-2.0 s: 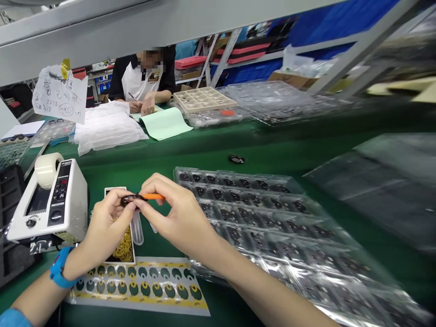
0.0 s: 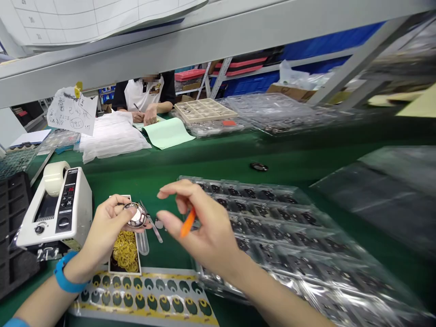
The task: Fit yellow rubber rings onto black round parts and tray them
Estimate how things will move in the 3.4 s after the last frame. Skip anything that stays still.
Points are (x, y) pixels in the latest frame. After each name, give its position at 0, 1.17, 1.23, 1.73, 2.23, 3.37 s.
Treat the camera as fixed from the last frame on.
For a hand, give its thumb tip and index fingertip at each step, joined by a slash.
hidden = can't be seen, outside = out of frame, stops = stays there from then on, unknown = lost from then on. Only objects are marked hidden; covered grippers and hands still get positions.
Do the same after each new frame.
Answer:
orange plastic stick: (188, 223) (177, 212) (174, 214) (211, 216) (215, 207) (178, 208)
black round part: (137, 215) (127, 201) (132, 202) (165, 179) (161, 184) (145, 215)
left hand: (144, 206)/(133, 206) (133, 207)/(140, 209) (131, 209)/(141, 205) (72, 270)/(82, 264) (62, 259)/(60, 271) (144, 214)/(138, 235)
right hand: (156, 204)/(156, 201) (142, 205)/(154, 226) (140, 208)/(153, 229) (164, 208)/(168, 205) (179, 215)/(172, 213) (163, 212)/(169, 224)

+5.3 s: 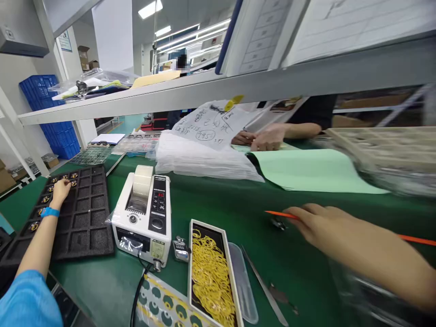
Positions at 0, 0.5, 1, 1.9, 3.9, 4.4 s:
orange plastic stick: (347, 227) outside hidden hidden hidden outside
black round part: (68, 183) (69, 174) (300, 227) (340, 227) (316, 245) (296, 243)
yellow ring: hidden hidden (282, 223) (317, 224) (298, 239) (279, 238)
left hand: (76, 179)/(73, 179) (78, 168)/(75, 169) (297, 233)/(283, 204) (320, 231)/(321, 198) (336, 251)/(318, 232) (312, 242)/(303, 237)

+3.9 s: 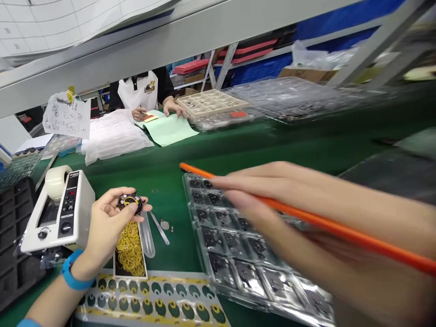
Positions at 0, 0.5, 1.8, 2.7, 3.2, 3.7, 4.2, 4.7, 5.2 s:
orange plastic stick: (307, 216) (189, 213) (138, 218) (194, 186) (251, 152) (213, 180) (195, 190) (171, 191) (163, 198)
black round part: (129, 203) (125, 206) (83, 187) hidden hidden (109, 188) (125, 201) (131, 204) (129, 205)
yellow ring: (127, 203) (122, 206) (127, 213) hidden hidden hidden hidden hidden hidden
left hand: (140, 201)/(135, 192) (134, 200)/(132, 198) (96, 189)/(79, 168) unknown
right hand: (231, 195)/(213, 193) (168, 202)/(156, 214) (137, 220)/(136, 225) unknown

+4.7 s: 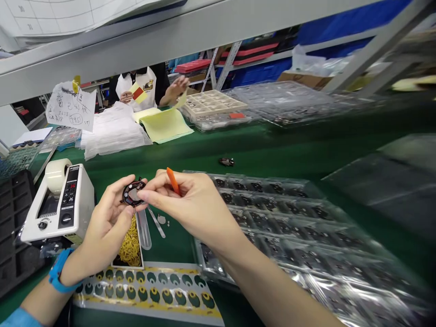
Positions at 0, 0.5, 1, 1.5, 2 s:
orange plastic stick: (174, 182) (164, 189) (160, 187) (155, 183) (177, 229)
black round part: (134, 193) (132, 195) (131, 197) (135, 196) (124, 197)
left hand: (134, 203)/(136, 178) (138, 200)/(133, 184) (133, 197)/(128, 190) (141, 198)/(138, 191) (128, 194)/(113, 193)
right hand: (136, 192)/(144, 203) (138, 190)/(143, 204) (136, 193)/(143, 195) (140, 191)/(153, 201) (150, 207)/(136, 209)

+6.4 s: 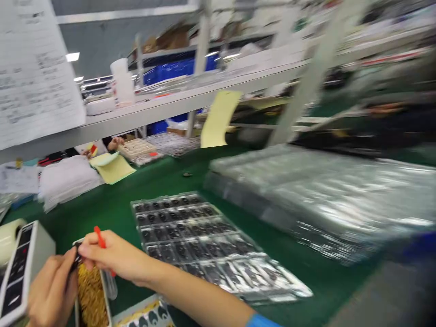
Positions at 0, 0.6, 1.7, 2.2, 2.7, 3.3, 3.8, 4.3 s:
orange plastic stick: (102, 242) (117, 225) (94, 240) (96, 244) (95, 246) (96, 248) (87, 253) (105, 230)
black round part: (79, 252) (121, 199) (100, 249) (107, 255) (105, 254) (112, 265) (102, 266) hidden
left hand: (66, 260)/(75, 251) outside (67, 266)/(65, 291) (73, 262)/(74, 282) (71, 259)/(64, 276) (86, 273)/(86, 255) (91, 274)/(91, 253) (56, 275)/(52, 240)
right hand: (71, 250)/(88, 265) (92, 227)/(104, 229) (78, 252)/(95, 257) (79, 253)/(96, 261) (78, 254)/(95, 263) (79, 261)/(92, 268) (69, 269)/(74, 276) (105, 233)/(108, 235)

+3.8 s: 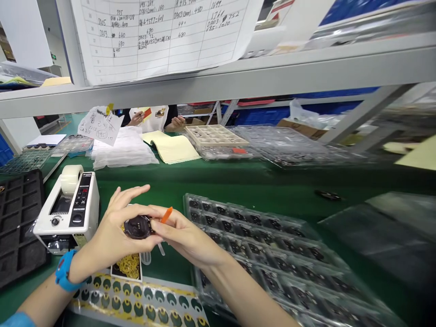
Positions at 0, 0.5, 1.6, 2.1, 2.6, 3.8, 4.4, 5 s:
orange plastic stick: (166, 215) (157, 201) hidden (189, 208) (233, 209) (234, 255) (192, 250) (267, 249)
black round part: (138, 227) hidden (172, 194) (172, 194) (172, 194) (172, 194) (172, 194) hidden
black round part: hidden hidden outside outside (30, 190) (149, 199) (150, 202) (146, 215)
left hand: (153, 233)/(162, 216) (124, 218)/(126, 188) outside (5, 180)/(1, 183) (50, 201)/(45, 183) (146, 201)/(148, 183) (150, 202)/(152, 188) (159, 213)/(153, 211)
right hand: (148, 221)/(141, 228) (157, 204)/(160, 207) unknown

